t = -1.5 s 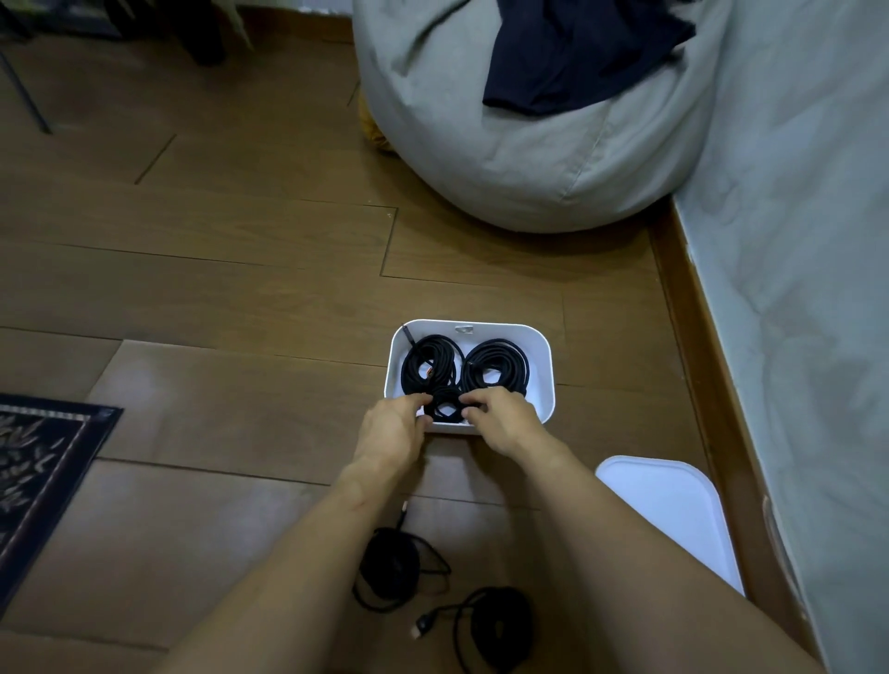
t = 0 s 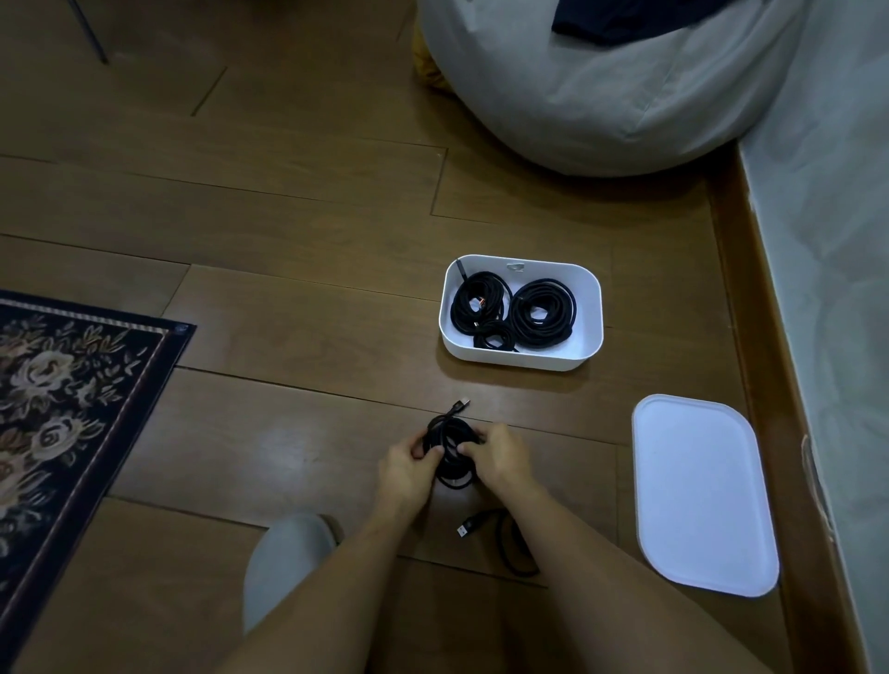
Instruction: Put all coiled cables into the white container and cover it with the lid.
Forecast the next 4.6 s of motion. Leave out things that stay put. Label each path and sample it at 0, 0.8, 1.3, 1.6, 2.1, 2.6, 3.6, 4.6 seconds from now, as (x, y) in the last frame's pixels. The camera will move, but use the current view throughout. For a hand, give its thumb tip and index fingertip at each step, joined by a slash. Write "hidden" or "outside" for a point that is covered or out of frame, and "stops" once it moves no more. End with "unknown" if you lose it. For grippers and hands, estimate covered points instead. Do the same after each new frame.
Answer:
coiled black cable: (451, 447) (530, 338) (533, 315) (493, 326) (494, 330) (498, 325) (485, 327) (485, 327)
coiled black USB cable: (511, 539) (511, 539) (511, 539) (511, 539) (511, 539) (511, 539) (520, 520) (550, 369)
left hand: (438, 451)/(428, 431) (515, 335)/(507, 301) (522, 309)/(513, 281) (484, 318)/(478, 297) (483, 324)/(469, 320) (483, 342)/(481, 326) (515, 527)/(507, 509) (545, 373)/(542, 353)
right hand: (458, 447)/(460, 437) (542, 337)/(545, 330) (554, 298)/(550, 314) (510, 310)/(512, 308) (497, 317)/(508, 308) (534, 333)/(523, 324) (538, 518)/(543, 494) (575, 365)/(570, 353)

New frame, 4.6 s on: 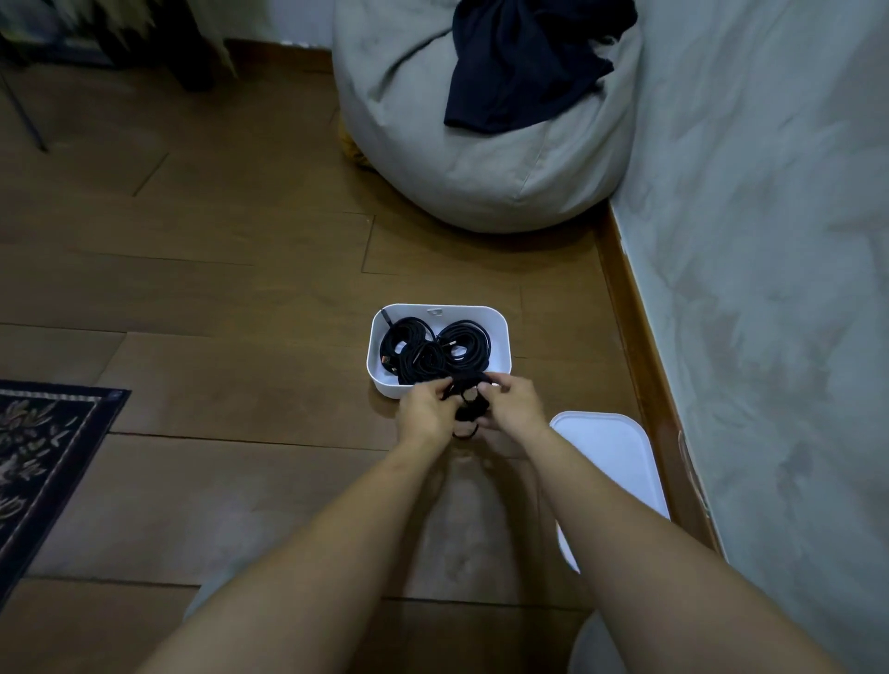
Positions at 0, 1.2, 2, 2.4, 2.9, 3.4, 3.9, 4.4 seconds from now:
coiled black USB cable: (468, 397) (464, 370) (459, 381) stops
white container lid: (611, 484) (611, 484) (611, 484) (611, 484) (611, 484) (511, 497) (446, 482) (439, 482)
left hand: (457, 399)/(455, 382) (456, 371)/(450, 358) (439, 366)/(439, 364) (437, 369)/(437, 362) (419, 397)/(423, 388) (403, 515)/(401, 486) (403, 513)/(395, 479) (376, 458)/(364, 438)
right hand: (483, 390)/(480, 381) (470, 370)/(467, 355) (475, 376)/(467, 364) (484, 373)/(477, 359) (539, 414)/(538, 405) (453, 543)/(458, 512) (460, 493)/(457, 500) (506, 454)/(503, 441)

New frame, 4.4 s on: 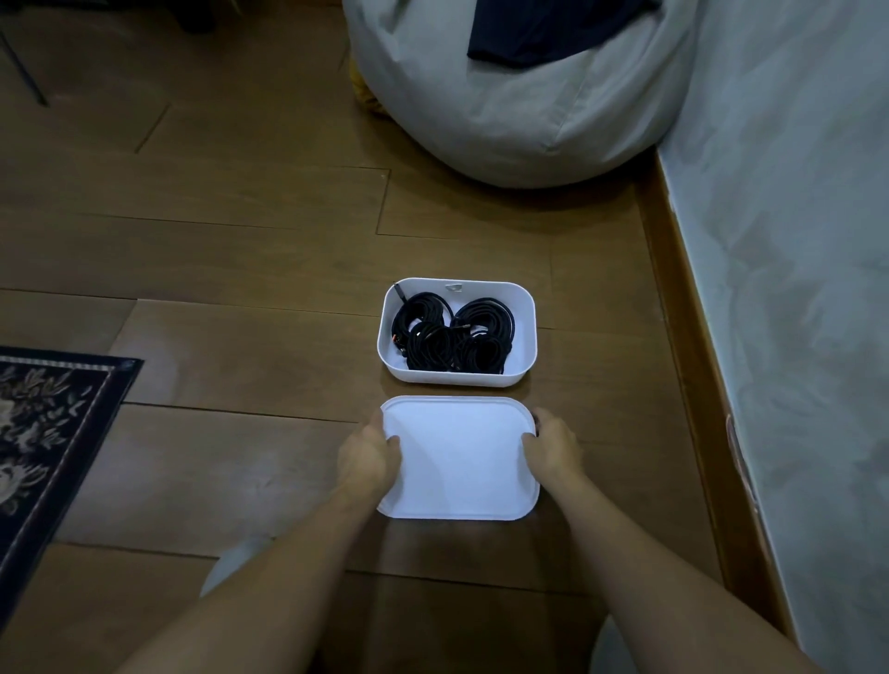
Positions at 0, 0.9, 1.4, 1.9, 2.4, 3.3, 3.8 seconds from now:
white container lid: (458, 457) (460, 395) (463, 348) (467, 331) (461, 336) stops
left hand: (392, 435)/(380, 413) (350, 388)/(347, 364) (363, 373)/(352, 378) (402, 365)/(370, 329) (406, 357)/(378, 325) (436, 322)/(413, 288) (449, 336)/(427, 296)
right hand: (530, 434)/(528, 419) (543, 364)/(548, 393) (552, 377)/(562, 369) (536, 364)/(549, 336) (519, 343)/(533, 341) (484, 334)/(507, 299) (484, 331)/(508, 298)

